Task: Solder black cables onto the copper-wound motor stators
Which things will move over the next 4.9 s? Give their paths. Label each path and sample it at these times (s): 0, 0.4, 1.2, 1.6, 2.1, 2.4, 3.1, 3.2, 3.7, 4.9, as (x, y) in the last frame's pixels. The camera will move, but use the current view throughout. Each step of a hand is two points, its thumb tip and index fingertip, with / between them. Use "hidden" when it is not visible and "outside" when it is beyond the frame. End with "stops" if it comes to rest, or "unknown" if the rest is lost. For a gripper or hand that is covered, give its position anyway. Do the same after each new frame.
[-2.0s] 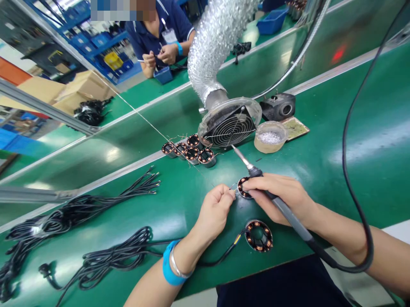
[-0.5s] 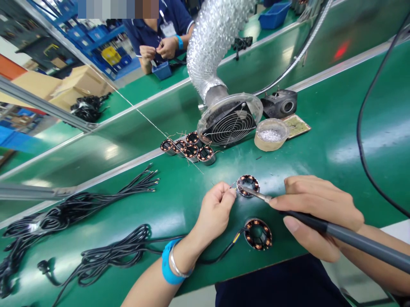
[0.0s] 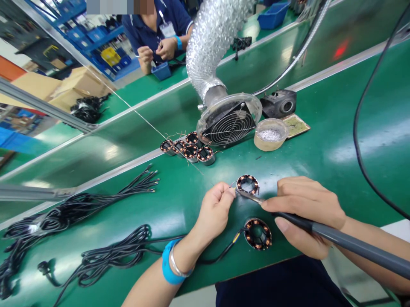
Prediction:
soldering iron: (317, 229) (324, 229) (303, 178) (275, 191) (261, 206) (262, 210) (266, 201) (274, 194) (270, 204) (262, 198)
right hand: (278, 216)/(262, 214) (285, 216)/(269, 213) (279, 158)/(274, 148) (255, 185)/(247, 182) (249, 200)/(236, 201) (248, 202)/(234, 201) (250, 194)/(238, 189) (255, 187)/(244, 180) (248, 194)/(239, 191) (242, 190)/(235, 189)

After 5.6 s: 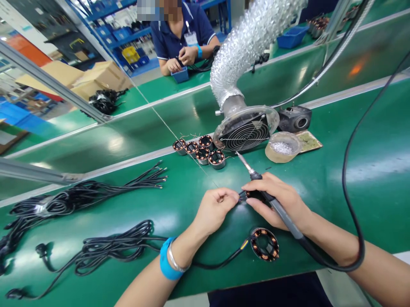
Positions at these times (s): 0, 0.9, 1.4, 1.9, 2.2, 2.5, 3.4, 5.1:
soldering iron: (272, 201) (269, 209) (231, 172) (201, 143) (170, 106) (188, 110) (315, 181) hidden
copper-wound stator: (256, 196) (254, 201) (219, 170) (189, 142) (173, 109) (188, 116) (158, 130) (158, 130)
copper-wound stator: (265, 245) (265, 245) (229, 200) (199, 161) (176, 120) (190, 122) (153, 136) (153, 136)
pair of coiled black cables: (117, 246) (93, 266) (130, 244) (25, 114) (85, 89) (108, 143) stops
large bundle of black cables: (61, 201) (61, 201) (61, 201) (61, 201) (61, 201) (61, 201) (61, 201) outside
clear plastic wrap strip: (40, 208) (40, 208) (40, 208) (40, 208) (40, 208) (40, 208) (40, 208) (17, 275)
left hand: (241, 196)/(240, 201) (211, 210)/(220, 205) (123, 262)/(124, 234) outside (69, 111)/(56, 104) (121, 155)/(116, 153) (159, 198)/(160, 176) unknown

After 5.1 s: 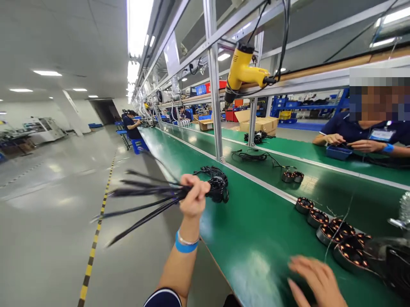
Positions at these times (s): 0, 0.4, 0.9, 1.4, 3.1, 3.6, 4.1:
large bundle of black cables: (208, 186) (182, 258) (182, 259) (171, 261) (232, 209) (223, 214) (226, 216)
clear plastic wrap strip: (216, 181) (206, 236) (209, 249) (209, 247) hidden hidden hidden
left hand: (198, 187)/(198, 181) outside (64, 291)/(81, 282) (73, 289)/(83, 281) (208, 135)/(223, 142) (202, 143)/(204, 156) (214, 137)/(220, 134)
right hand: (283, 264)/(278, 254) (209, 227)/(204, 218) (215, 254)/(212, 246) (211, 221)/(211, 228) unknown

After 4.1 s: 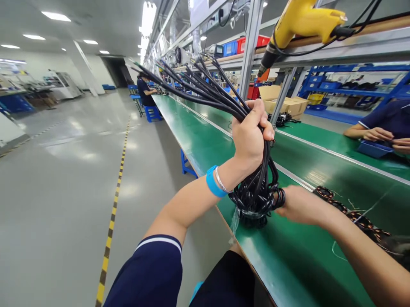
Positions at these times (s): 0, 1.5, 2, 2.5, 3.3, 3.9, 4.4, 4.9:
large bundle of black cables: (255, 188) hidden hidden hidden (185, 228) (213, 237) (199, 217) (227, 160)
clear plastic wrap strip: hidden (260, 185) (222, 185) (254, 188) hidden hidden hidden hidden

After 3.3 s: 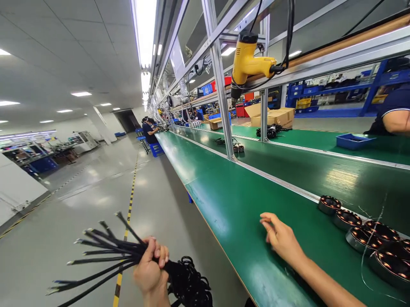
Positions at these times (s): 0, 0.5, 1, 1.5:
large bundle of black cables: (179, 277) (210, 285) (167, 269) (212, 191)
left hand: (159, 234)/(155, 243) (221, 259)/(222, 260) unknown
right hand: (263, 221)/(260, 226) (220, 257)/(212, 226) (147, 192)/(157, 232) (409, 197)/(355, 225)

